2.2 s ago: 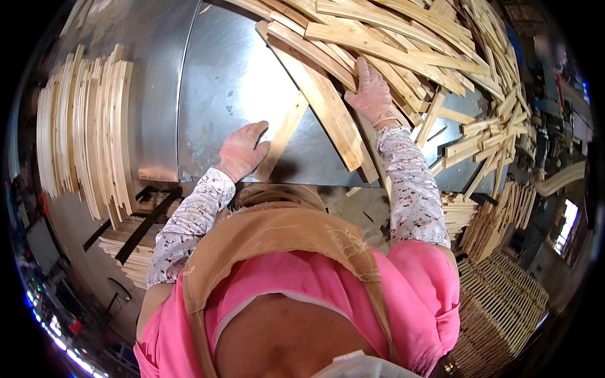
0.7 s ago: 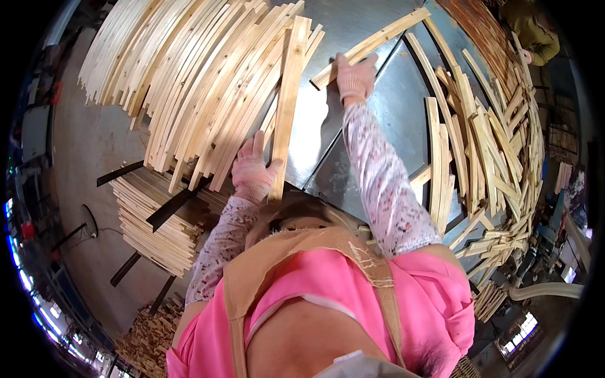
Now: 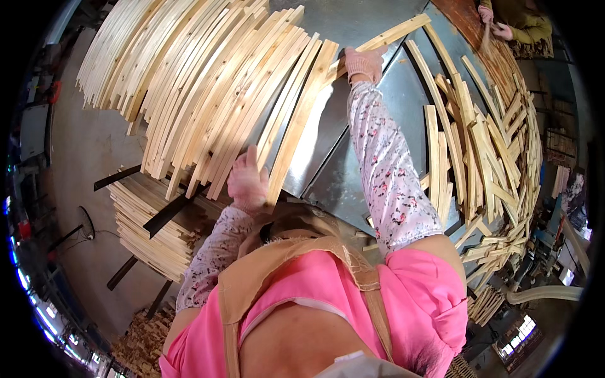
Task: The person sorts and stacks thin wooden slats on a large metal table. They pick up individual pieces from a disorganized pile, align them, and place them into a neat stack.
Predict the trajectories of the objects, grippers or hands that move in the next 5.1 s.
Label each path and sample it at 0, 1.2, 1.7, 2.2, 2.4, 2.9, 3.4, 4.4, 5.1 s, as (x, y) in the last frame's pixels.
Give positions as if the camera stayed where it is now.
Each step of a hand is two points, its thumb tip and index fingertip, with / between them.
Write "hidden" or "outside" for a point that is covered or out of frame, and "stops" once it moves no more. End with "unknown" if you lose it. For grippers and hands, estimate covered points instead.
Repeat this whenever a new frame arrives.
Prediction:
bunch of pale wooden slats: (291, 112) (260, 116) (269, 108) (269, 108) (269, 108) (269, 108) hidden hidden hidden
pale wooden slat: (378, 43) (276, 115) (281, 113) (281, 113) (281, 113) (281, 113) hidden hidden hidden
pale wooden slat: (423, 180) (423, 180) (423, 180) (422, 175) (404, 182) (343, 162) (292, 106) (286, 112) hidden
pale wooden slat: hidden (432, 176) (433, 169) (442, 199) (430, 194) (434, 149) (310, 119) (299, 123) (299, 123)
long pale wooden slat: hidden hidden (450, 128) (450, 128) (450, 128) (450, 128) (450, 128) (311, 99) (325, 100)
pale wooden slat: hidden hidden (439, 172) (446, 204) (435, 200) (410, 138) (410, 129) (410, 129) (364, 151)
left hand: (273, 176)/(255, 148) (192, 148)/(188, 141) (299, 158)/(293, 128) (378, 192)/(388, 170) (347, 198)/(357, 168) (293, 210)/(299, 186) (261, 181)/(255, 155) (280, 175)/(264, 147) (275, 184)/(274, 164)
right hand: (350, 50)/(383, 52) (256, 139)/(279, 129) (420, 211)/(445, 203) (422, 242)/(445, 232) (416, 242)/(438, 229) (416, 164)/(423, 157) (350, 102)/(354, 100) (300, 168)/(304, 158) (354, 155)/(370, 143)

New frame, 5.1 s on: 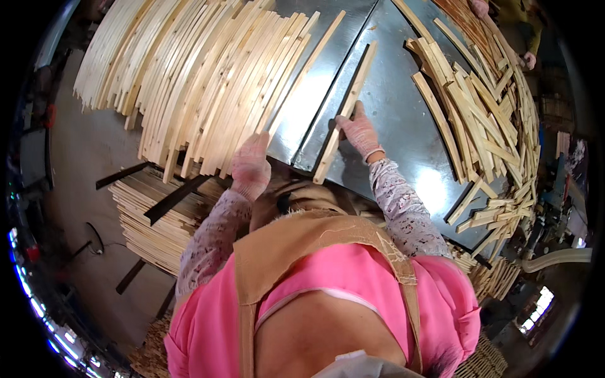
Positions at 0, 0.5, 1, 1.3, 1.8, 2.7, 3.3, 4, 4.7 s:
long pale wooden slat: (304, 73) (292, 44) outside outside stops
pale wooden slat: (346, 112) (288, 80) hidden hidden hidden hidden hidden hidden hidden
pale wooden slat: hidden hidden (453, 131) (453, 131) (450, 147) (436, 124) (433, 133) (390, 138) (367, 101)
pale wooden slat: hidden hidden hidden hidden hidden (481, 118) (446, 127) (397, 135) (373, 101)
pale wooden slat: hidden hidden hidden hidden hidden hidden hidden (430, 116) (390, 123)
left hand: (264, 154)/(261, 135) (268, 111)/(267, 86) outside (361, 97)/(353, 87) (441, 145)/(434, 142) (435, 133)/(415, 114) (421, 129)/(422, 130) (381, 132)/(378, 130) (356, 149)/(335, 125)
right hand: (338, 119)/(354, 108) (291, 134)/(293, 116) (341, 166)/(343, 154) (417, 149)/(423, 140) (464, 151)/(464, 140) (464, 120)/(471, 106) (441, 123)/(439, 114) (437, 147)/(444, 132) (387, 142)/(385, 130)

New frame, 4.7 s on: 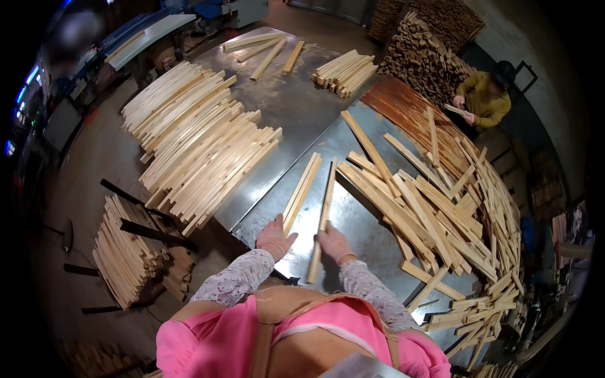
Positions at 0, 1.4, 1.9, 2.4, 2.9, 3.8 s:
pale wooden slat: (323, 219) (306, 200) stops
left hand: (291, 239)/(278, 216) (292, 225)/(281, 206) (278, 116)/(276, 113) (246, 103)/(246, 109) (298, 174)/(292, 168) (297, 227)/(285, 203)
right hand: (320, 237)/(323, 229) (336, 221)/(341, 211) (351, 230)/(359, 219) stops

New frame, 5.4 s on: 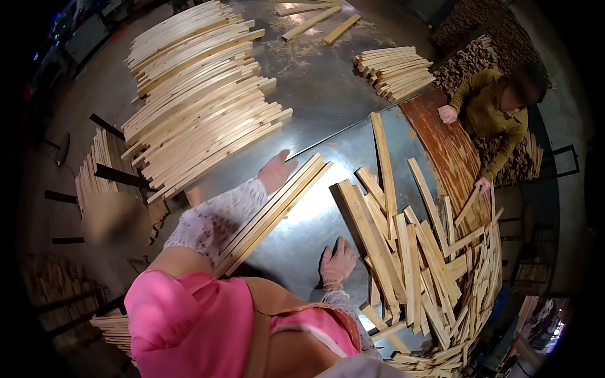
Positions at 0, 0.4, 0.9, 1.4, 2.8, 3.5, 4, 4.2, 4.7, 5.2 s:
pale wooden slat: (268, 210) (268, 210) (268, 210) (268, 210) (268, 210) (268, 210) (279, 193) (279, 192) (239, 161) (253, 177)
pale wooden slat: (272, 214) (272, 214) (272, 214) (272, 214) (272, 214) (272, 214) (284, 198) (284, 196) (244, 165) (258, 183)
pale wooden slat: (279, 217) (279, 217) (279, 217) (279, 217) (279, 217) (279, 217) (295, 201) (291, 202) (249, 169) (262, 189)
flat tan wooden slat: (371, 241) (371, 241) (371, 241) (371, 241) (371, 241) (385, 237) (383, 239) (384, 228) (318, 202) (263, 210)
left hand: (294, 164)/(289, 153) (307, 94)/(309, 107) (331, 113)/(333, 117) (240, 78)/(246, 65) (299, 183)/(303, 167) (367, 95)/(362, 85) (275, 219)/(271, 190) (252, 253)/(248, 224) (209, 205)/(207, 176) (224, 234)/(222, 207)
right hand: (329, 247)/(342, 238) (327, 250)/(340, 239) (329, 251)/(342, 241) (328, 249)/(341, 238) (330, 245)/(341, 236) (402, 198)/(412, 191) (398, 227)/(411, 220) (372, 260)/(393, 251) (318, 233)/(332, 221) (246, 220)/(267, 214)

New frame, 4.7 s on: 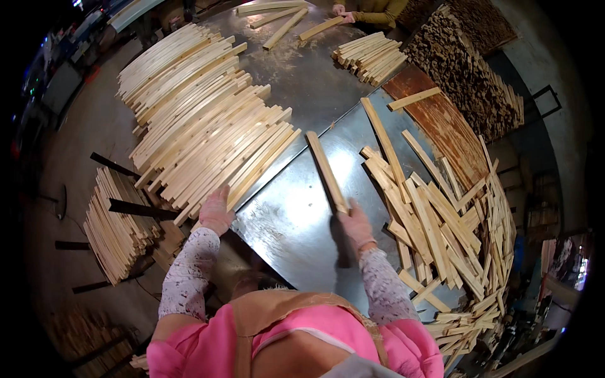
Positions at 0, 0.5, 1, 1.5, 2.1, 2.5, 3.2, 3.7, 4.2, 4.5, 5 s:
pale wooden slat: (253, 165) (272, 176) (273, 176) (269, 195) (269, 195) (269, 195) (265, 181) (253, 180) (254, 166) stops
pale wooden slat: (259, 167) (278, 181) (278, 181) (274, 198) (274, 198) (274, 198) (270, 184) (259, 182) (260, 169) stops
pale wooden slat: (266, 169) (284, 185) (285, 186) (281, 201) (281, 201) (281, 201) (275, 186) (265, 184) (265, 172) stops
flat tan wooden slat: (333, 187) (285, 206) (282, 213) (296, 188) (297, 215) (280, 217) (281, 188) (275, 180) (271, 171) stops
long tan wooden slat: (386, 144) (386, 144) (386, 144) (385, 143) (334, 229) (318, 219) (287, 190) (283, 181) (278, 171) stops
left hand: (233, 212)/(225, 187) (254, 237)/(246, 212) (250, 234)/(244, 208) (281, 239)/(273, 219) (290, 224)/(297, 226) (283, 218)/(285, 211) (260, 233)/(243, 202) (257, 227)/(249, 193) (250, 211)/(242, 177) stops
right hand: (341, 213)/(350, 200) (273, 217)/(290, 208) (392, 211)/(403, 199) (390, 164)/(395, 159) (328, 256)/(324, 249) (307, 233)/(307, 229) (263, 225)/(261, 216) (289, 238)/(287, 232) (308, 244)/(310, 235) (315, 243)/(314, 237) (317, 239)/(312, 240)

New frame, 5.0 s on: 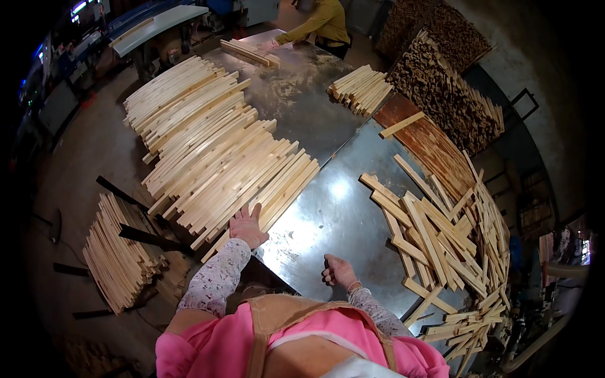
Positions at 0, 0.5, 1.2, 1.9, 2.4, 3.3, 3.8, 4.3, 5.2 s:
loose bunch of wooden slats: (416, 232) (416, 232) (416, 232) (416, 232) (416, 232) (416, 232) (416, 227) (401, 250) (396, 270)
left hand: (267, 237)/(255, 206) (267, 237)/(254, 205) (266, 237)/(255, 205) (263, 239)/(251, 207) (264, 223)/(256, 207) (343, 233)/(342, 214) (376, 217)/(379, 194) (376, 247)/(374, 230) (340, 145)/(344, 147)
right hand: (329, 258)/(323, 261) (328, 258)/(323, 263) (327, 257)/(324, 265) (326, 260)/(322, 261) (326, 263)/(321, 260) (318, 266)/(306, 271) (440, 233)/(448, 227) (424, 224)/(429, 221) (411, 224)/(422, 220)

